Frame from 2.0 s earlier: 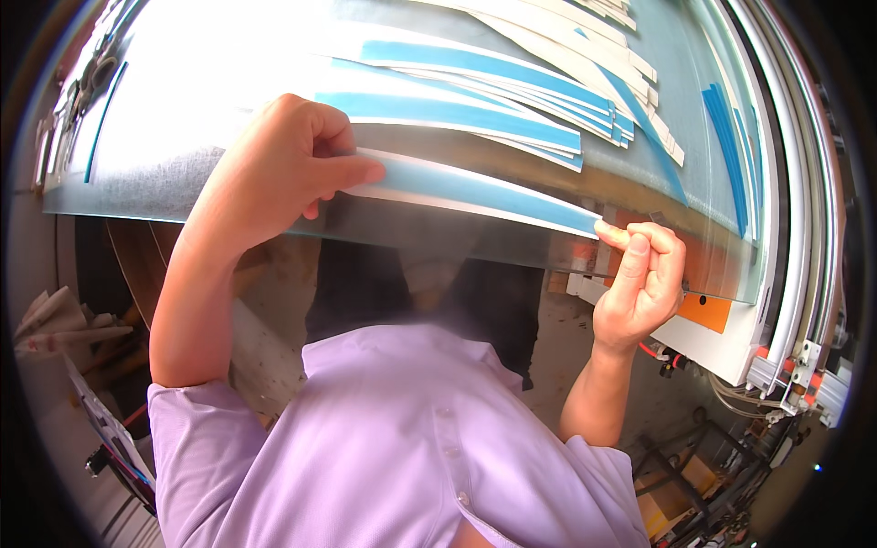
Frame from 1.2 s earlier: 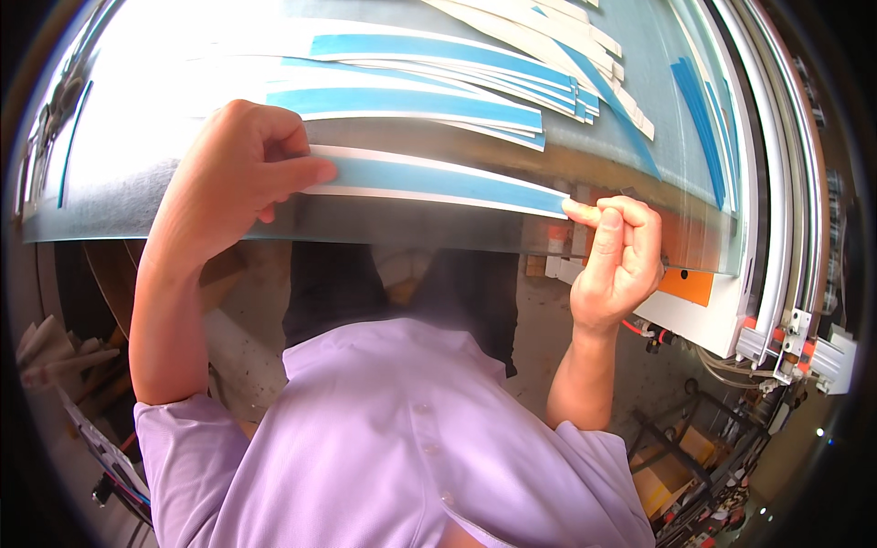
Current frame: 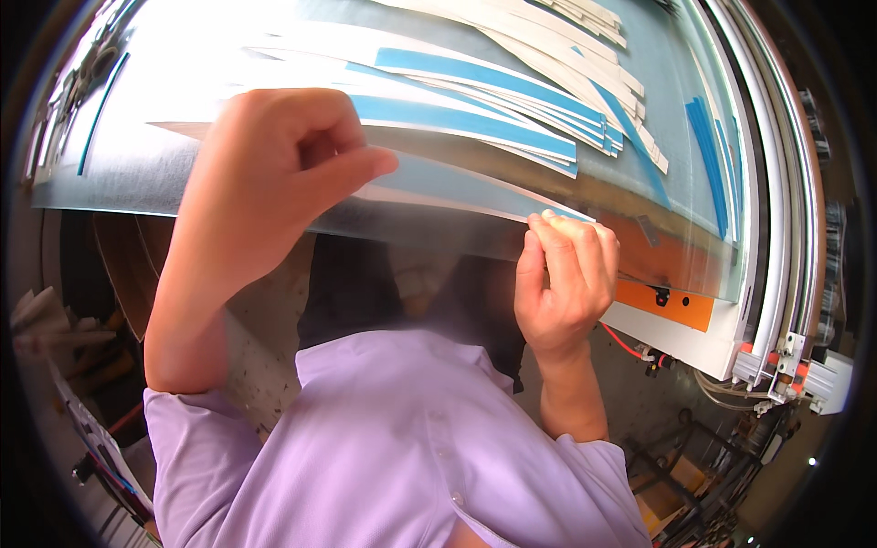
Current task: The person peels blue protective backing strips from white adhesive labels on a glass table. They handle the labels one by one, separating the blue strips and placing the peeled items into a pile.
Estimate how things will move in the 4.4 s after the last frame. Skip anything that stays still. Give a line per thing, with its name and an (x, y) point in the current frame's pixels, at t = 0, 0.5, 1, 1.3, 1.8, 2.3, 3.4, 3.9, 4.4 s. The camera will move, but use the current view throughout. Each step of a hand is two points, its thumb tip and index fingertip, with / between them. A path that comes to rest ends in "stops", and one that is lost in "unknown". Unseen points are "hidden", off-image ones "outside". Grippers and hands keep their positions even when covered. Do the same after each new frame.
white tapered strip with blue film: (438, 182) (431, 194) (426, 186) (427, 188) (418, 183) (402, 193) (435, 111) stops
white tapered strip: hidden hidden hidden hidden hidden hidden (501, 31) (517, 138) (449, 188)
blue film strip: (636, 138) (636, 138) (636, 138) (636, 138) (636, 138) (636, 138) (636, 138) (638, 115) (626, 123)
left hand: (378, 163)/(338, 177) (362, 176)/(334, 191) (358, 173)/(327, 180) (356, 173)/(328, 179) (334, 160)/(318, 135) (356, 247)/(357, 170) (437, 48)/(447, 5) (364, 92)/(407, 56) (353, 215)/(374, 155)
right hand: (532, 232)/(537, 218) (539, 233)/(536, 218) (534, 234)/(536, 219) (532, 234)/(538, 220) (491, 246)/(514, 194) (539, 267)/(575, 230) (612, 101)/(612, 89) (675, 169)/(680, 158) (673, 203)/(677, 204)

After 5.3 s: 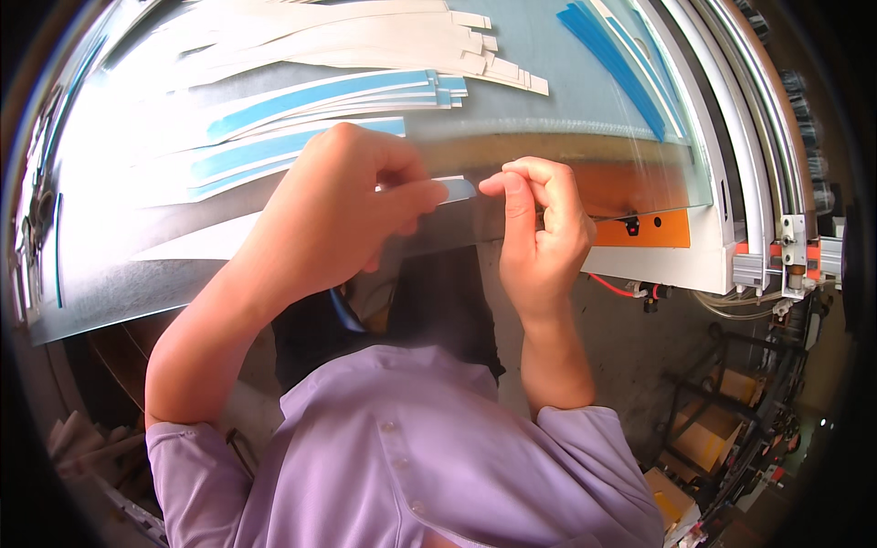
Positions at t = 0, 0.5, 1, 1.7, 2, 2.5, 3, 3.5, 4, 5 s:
white tapered strip: (230, 238) (230, 238) (230, 238) (370, 199) (323, 208) (323, 215) (323, 217) (324, 216) (316, 214) (304, 234)
blue film strip: (447, 190) (438, 196) (440, 194) (386, 209) (339, 217) (328, 215) (329, 215) (332, 214) (300, 219) (327, 237)
right hand: (513, 173)/(512, 170) (505, 177)/(507, 175) (493, 187)/(493, 188) (481, 186)/(477, 186) (496, 185)/(484, 188) (519, 182)/(508, 177) (515, 184)/(508, 184) (518, 184)/(509, 182) (322, 273)/(292, 210) (424, 251)/(443, 203)

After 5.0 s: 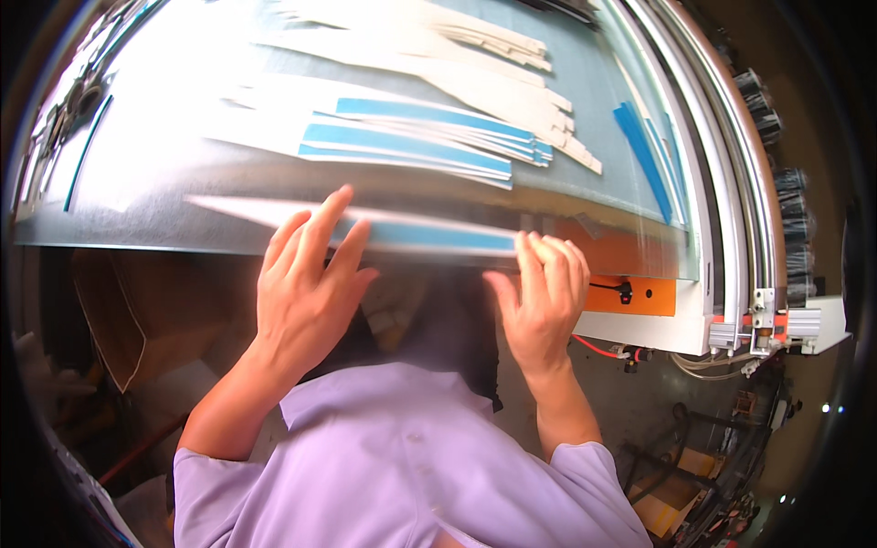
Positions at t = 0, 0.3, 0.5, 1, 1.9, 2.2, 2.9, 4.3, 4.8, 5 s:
white tapered strip: (384, 230) (371, 165) (367, 152) hidden hidden hidden hidden hidden hidden hidden
blue film strip: (422, 236) (404, 167) (396, 155) hidden hidden hidden hidden hidden hidden hidden
stack of blue-and-white strips: (414, 133) (414, 133) (402, 135) (401, 136) (304, 120) (333, 12) (648, 89) outside (528, 51) (516, 56)
left hand: (351, 272)/(359, 227) (323, 194)/(342, 156) (333, 193)/(352, 140) (314, 168)/(356, 102) (295, 26)/outside (547, 31)/outside (388, 191)/(406, 150) unknown
right hand: (492, 270)/(522, 234) (507, 200)/(504, 181) (458, 202)/(462, 159) (472, 159)/(470, 131) (408, 196)/(421, 170) (399, 179)/(429, 142) (663, 142)/(673, 135) (461, 129)/(451, 87) (406, 163)/(424, 138) (415, 173)/(430, 150)

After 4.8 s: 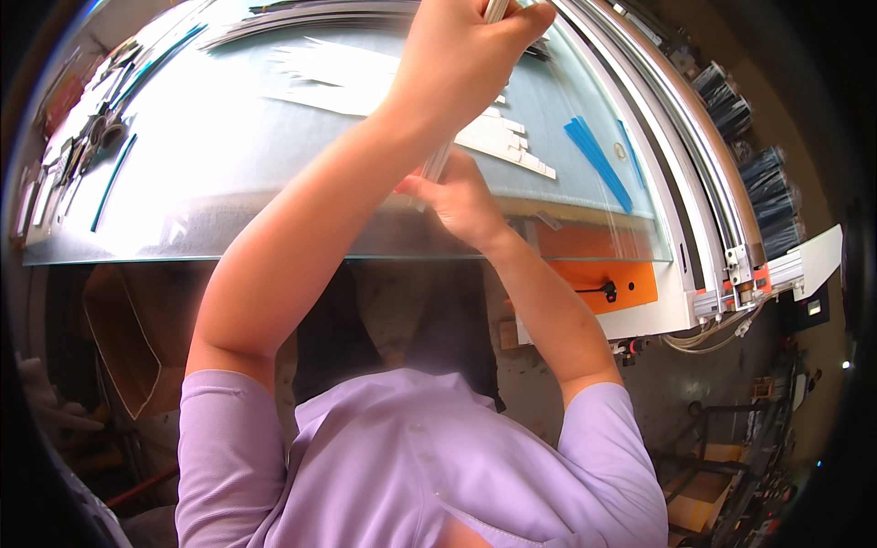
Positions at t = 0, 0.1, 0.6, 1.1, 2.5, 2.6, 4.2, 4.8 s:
stack of blue-and-white strips: (463, 89) (458, 93) (486, 59) (597, 97) (589, 88) (589, 88) (591, 98) (591, 97)
left hand: (542, 7)/(507, 45) (516, 9)/(491, 49) outside (328, 210)/(324, 171) (356, 205)/(356, 182) (356, 205)/(355, 183) (348, 219)/(347, 192) (368, 214)/(358, 163)
right hand: (393, 183)/(404, 164) (400, 190)/(409, 173) (498, 163)/(502, 142) (602, 121)/(612, 134) (462, 126)/(469, 121) (461, 126)/(469, 121) (609, 121)/(616, 123) (457, 132)/(457, 117)

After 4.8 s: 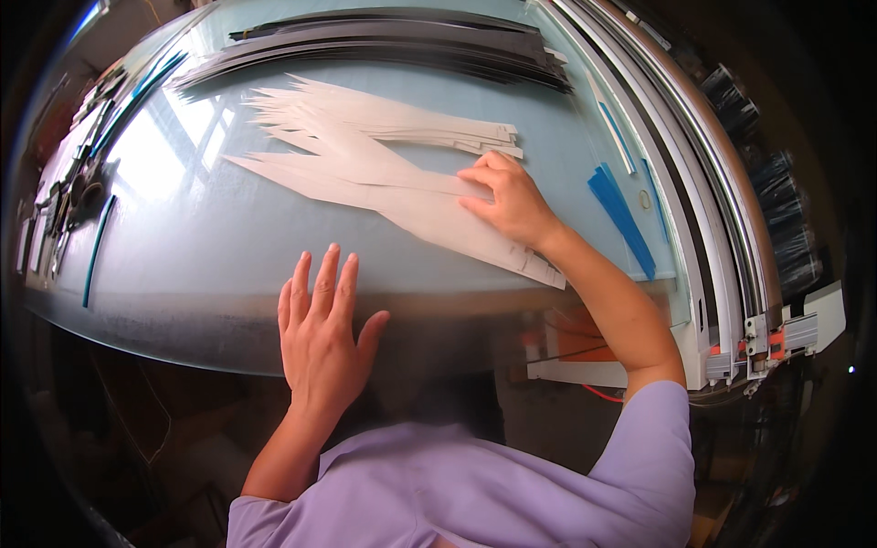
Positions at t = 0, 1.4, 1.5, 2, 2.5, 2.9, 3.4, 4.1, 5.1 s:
white tapered strip: (391, 177) (393, 324) (404, 319) (411, 319) (410, 323) (409, 323) (368, 310) stops
bunch of blue film strips: (621, 218) (621, 218) (621, 218) (621, 218) (613, 233) (622, 280) (592, 318) (583, 382) (420, 335)
left hand: (366, 314)/(350, 260) (364, 329)/(377, 315) (383, 322)/(394, 314) (385, 326)/(388, 325) (387, 331)/(392, 329) (384, 330)/(388, 327) (508, 350)/(563, 306) (539, 424)/(545, 403) (434, 388)/(440, 360)
right hand: (466, 198)/(466, 178) (581, 312)/(587, 301) (570, 294)/(578, 276) (505, 217)/(499, 191) (633, 283)/(635, 276) (626, 334)/(638, 317) (621, 336)/(623, 330) (598, 377)/(586, 404) (460, 375)/(465, 370)

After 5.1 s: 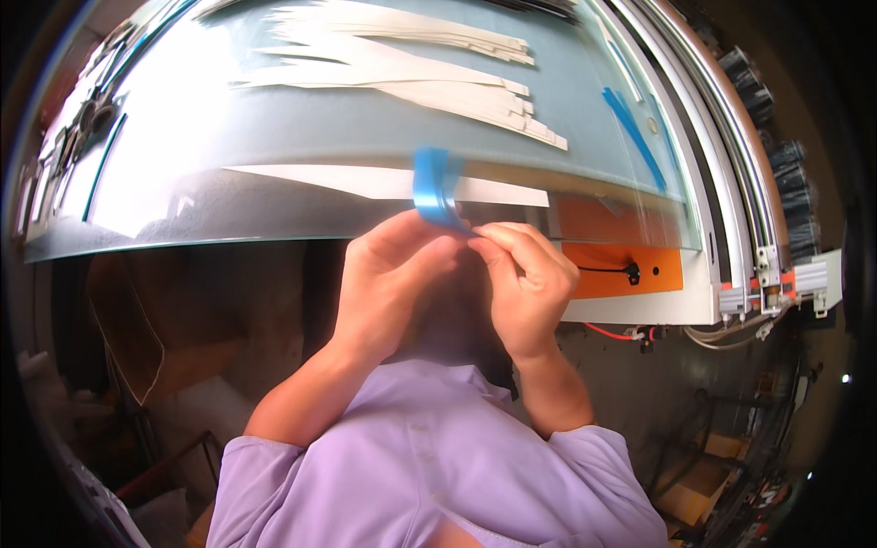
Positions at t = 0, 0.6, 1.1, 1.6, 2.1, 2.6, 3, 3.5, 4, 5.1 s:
bunch of blue film strips: (436, 196) (412, 190) (392, 193) (368, 174) (351, 175) (341, 171) (364, 148) (497, 156) (512, 161) (750, 212)
blue film strip: hidden hidden (444, 207) (461, 138) (420, 189) (432, 126) (454, 117) stops
left hand: (451, 240)/(457, 218) (415, 217)/(433, 206) (399, 231)/(408, 223) (381, 212)/(388, 215) (401, 186)/(405, 189) (369, 171)/(393, 156) (401, 198)/(426, 172) (462, 257)/(451, 251) (454, 246)/(450, 261) (415, 215)/(425, 193)
right hand: (477, 239)/(483, 231) (441, 261)/(450, 253) (438, 204)/(453, 212) (453, 137)/(467, 151) (447, 213)/(447, 202) (477, 153)/(485, 162) (496, 135)/(499, 128) (461, 176)/(463, 176) (494, 154)/(488, 168) (745, 232)/(723, 235)

